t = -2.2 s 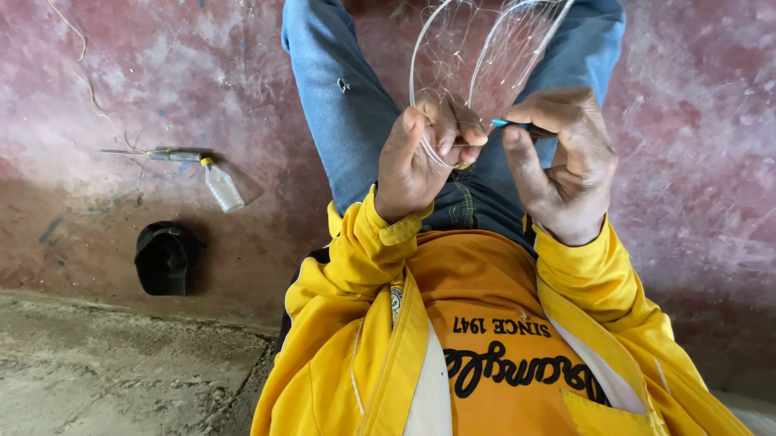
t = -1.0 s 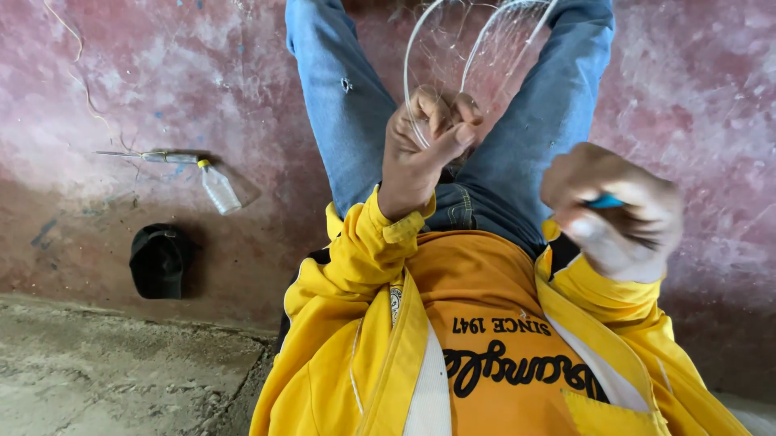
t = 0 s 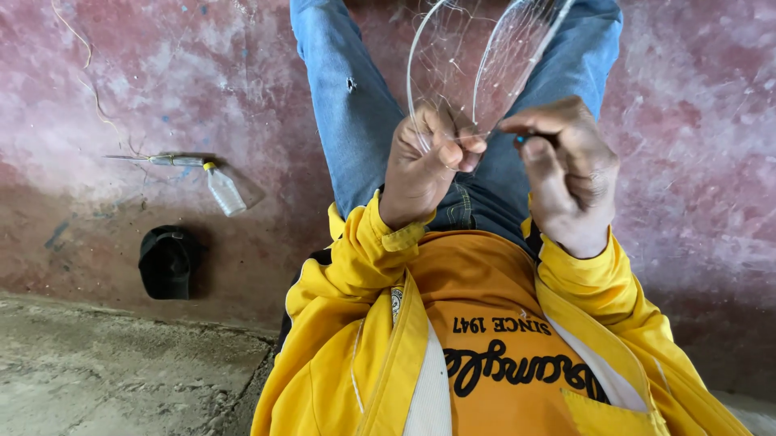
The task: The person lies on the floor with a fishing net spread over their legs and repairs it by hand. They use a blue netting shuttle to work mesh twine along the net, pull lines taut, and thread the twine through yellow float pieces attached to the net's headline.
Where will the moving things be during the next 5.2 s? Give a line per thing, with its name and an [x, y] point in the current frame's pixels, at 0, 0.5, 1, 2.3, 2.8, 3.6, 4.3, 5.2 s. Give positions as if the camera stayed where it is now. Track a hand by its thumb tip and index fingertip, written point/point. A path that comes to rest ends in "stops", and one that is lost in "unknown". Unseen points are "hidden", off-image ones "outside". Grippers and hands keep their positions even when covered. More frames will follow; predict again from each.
blue netting shuttle: [521, 142] [515, 145] [508, 157] [499, 144] [505, 135] [554, 163] [599, 202] [624, 202]
clear fishing net with white headline and yellow floats: [479, 67] [489, 67] [496, 64] [489, 65] [499, 59] [485, 52] [474, 51] [464, 47]
left hand: [458, 147]/[449, 148] [459, 142]/[460, 148] [452, 120]/[454, 146] [452, 123]/[456, 155] [471, 130]/[467, 148] [490, 140]/[452, 147] [481, 131]/[448, 142] [461, 121]/[445, 127]
right hand: [534, 145]/[498, 129] [514, 144]/[519, 138] [503, 156]/[501, 145] [504, 146]/[509, 142] [501, 142]/[500, 125] [503, 155]/[503, 148] [565, 215]/[544, 211] [608, 205]/[589, 209]

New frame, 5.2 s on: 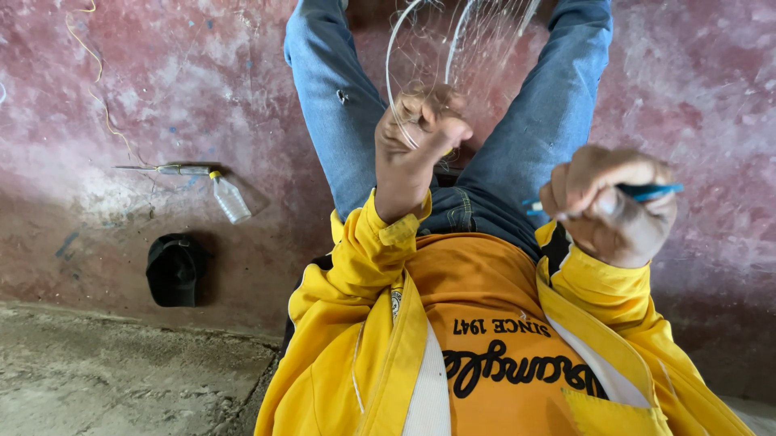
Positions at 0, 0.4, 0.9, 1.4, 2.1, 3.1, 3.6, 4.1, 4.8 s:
blue netting shuttle: [612, 196] [577, 174] [501, 237] [487, 228] [475, 250] [509, 143] [582, 226] [521, 135] [525, 180]
clear fishing net with white headline and yellow floats: [453, 51] [433, 47] [446, 51] [455, 52] [461, 55] [490, 63] [487, 60] [487, 66] [496, 54]
left hand: [453, 122]/[438, 128] [385, 98]/[420, 79] [451, 129]/[424, 126] [463, 133]/[436, 131] [481, 142]/[435, 142] [442, 132]/[452, 152] [436, 147]/[453, 143] [460, 143]/[457, 152] [468, 143]/[459, 148]
right hand: [596, 200]/[579, 204] [549, 166]/[529, 168] [505, 254]/[449, 211] [494, 212]/[446, 210] [466, 233]/[443, 233] [529, 135]/[531, 128] [561, 211]/[552, 221] [514, 133]/[517, 123] [537, 218]/[548, 213]

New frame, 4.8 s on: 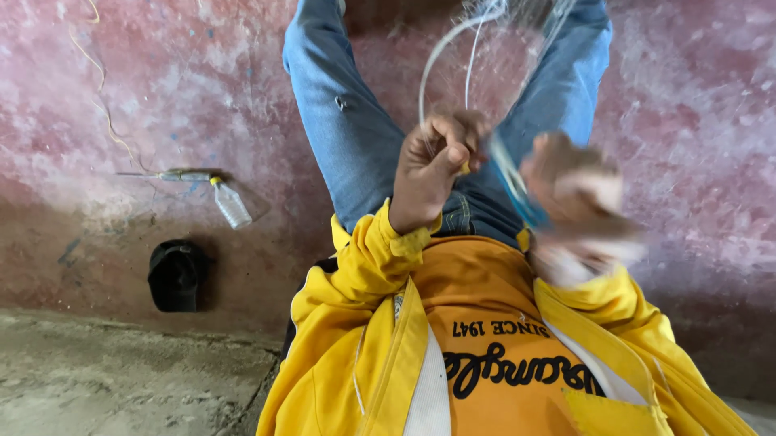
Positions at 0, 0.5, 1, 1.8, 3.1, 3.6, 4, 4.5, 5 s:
blue netting shuttle: [517, 184] [526, 196] [551, 246] [519, 145] [507, 158] [568, 224] [522, 182] [619, 279] [528, 159]
clear fishing net with white headline and yellow floats: [487, 63] [463, 64] [473, 65] [483, 68] [496, 69] [476, 63] [465, 58] [472, 62] [476, 60]
left hand: [462, 149]/[454, 154] [472, 147]/[436, 156] [484, 144]/[445, 150] [474, 153]/[454, 151] [447, 141]/[464, 168] [462, 157]/[454, 147] [476, 145]/[436, 145] [478, 140]/[443, 148] [432, 147]/[435, 146]
right hand: [528, 221]/[539, 216] [488, 202]/[493, 205] [537, 259]/[531, 249] [513, 132]/[509, 126] [511, 163]/[512, 147] [557, 232]/[549, 237] [494, 192]/[492, 197] [590, 291]/[579, 285] [518, 161]/[503, 143]

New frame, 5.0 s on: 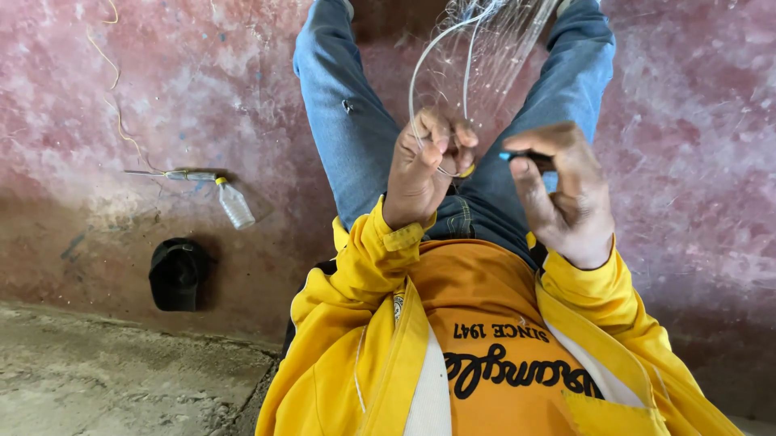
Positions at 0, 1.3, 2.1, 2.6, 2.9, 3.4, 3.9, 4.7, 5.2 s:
blue netting shuttle: [529, 159] hidden [516, 158] [521, 181] [631, 218] [483, 277] [530, 179] [508, 157] hidden
clear fishing net with white headline and yellow floats: [480, 63] [503, 65] [510, 66] [491, 64] [476, 61] [480, 61] [477, 61] [501, 68] [495, 64]
left hand: [436, 146]/[438, 145] [447, 153]/[458, 159] [466, 148]/[475, 164] [487, 161]/[451, 157] [474, 144]/[441, 151] [485, 154]/[442, 151] [424, 148]/[431, 144] [415, 135]/[453, 154] [436, 138]/[456, 154]
right hand: [519, 160]/[504, 143] [561, 176]/[558, 177] [529, 190]/[528, 184] [496, 189]/[488, 180] [605, 231]/[600, 220] [493, 312]/[458, 279] [505, 182]/[479, 170] [499, 160]/[502, 151] [592, 206]/[591, 203]

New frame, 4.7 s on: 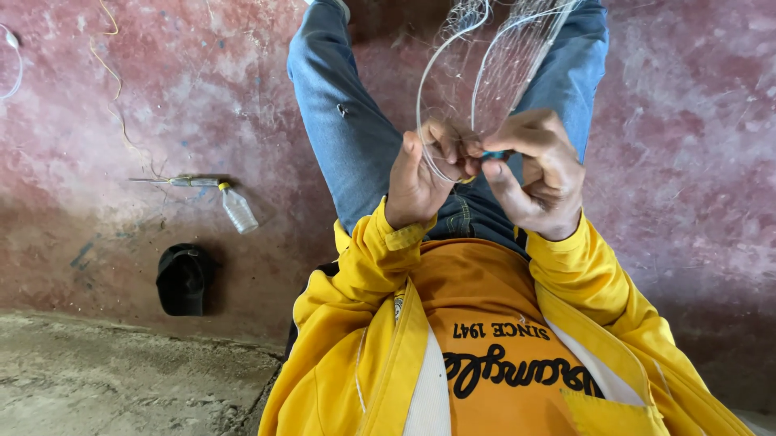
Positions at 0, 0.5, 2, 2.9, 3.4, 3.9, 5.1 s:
blue netting shuttle: [497, 155] hidden hidden [603, 259] [540, 207] [492, 167] [602, 112]
clear fishing net with white headline and yellow floats: [490, 67] [482, 62] [470, 64] [477, 62] [478, 64] [485, 64] [452, 58]
left hand: [407, 136]/[446, 154] [427, 138]/[447, 154] [471, 159]/[442, 152] [465, 148]/[436, 151] [448, 162]/[429, 154] [434, 139]/[435, 153] [449, 140]/[419, 155]
right hand: [488, 159]/[490, 149] [580, 202]/[579, 199] [583, 214]/[550, 179] [563, 263]/[558, 261] [491, 173]/[469, 168] [490, 161]/[491, 152] [615, 94]/[606, 103]

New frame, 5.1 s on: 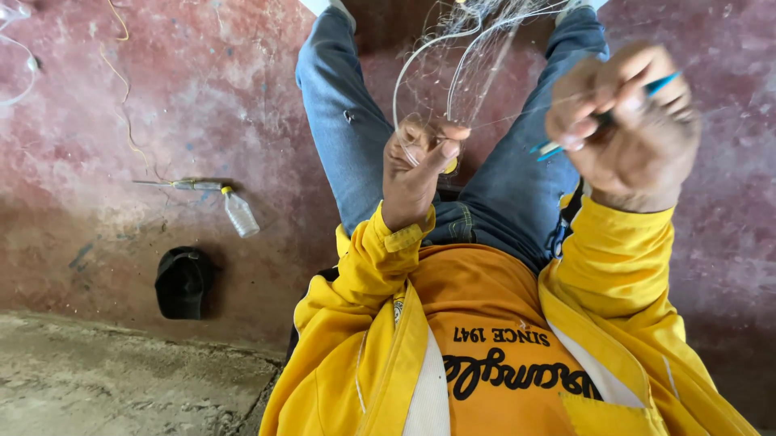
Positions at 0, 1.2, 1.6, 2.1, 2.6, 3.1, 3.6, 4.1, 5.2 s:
blue netting shuttle: [603, 117] [501, 141] [490, 138] [501, 140] [485, 148] [493, 132] [514, 160] [631, 175] [506, 154]
clear fishing net with white headline and yellow floats: [458, 67] [479, 68] [495, 67] [484, 67] [487, 69] [495, 73] [475, 72] [467, 69] [483, 75]
left hand: [454, 144]/[424, 158] [437, 158]/[430, 156] [417, 141]/[442, 151] [439, 148]/[437, 151] [434, 142]/[443, 155] [436, 137]/[450, 156] [474, 161]/[437, 158] [469, 147]/[436, 157] [454, 145]/[439, 154]
right hand: [614, 100]/[606, 109] [486, 140]/[484, 133] [482, 181]/[462, 181] [489, 142]/[489, 129] [491, 149]/[494, 144] [477, 167]/[466, 160] [499, 170]/[485, 141] [590, 164]/[584, 173] [493, 152]/[493, 146]

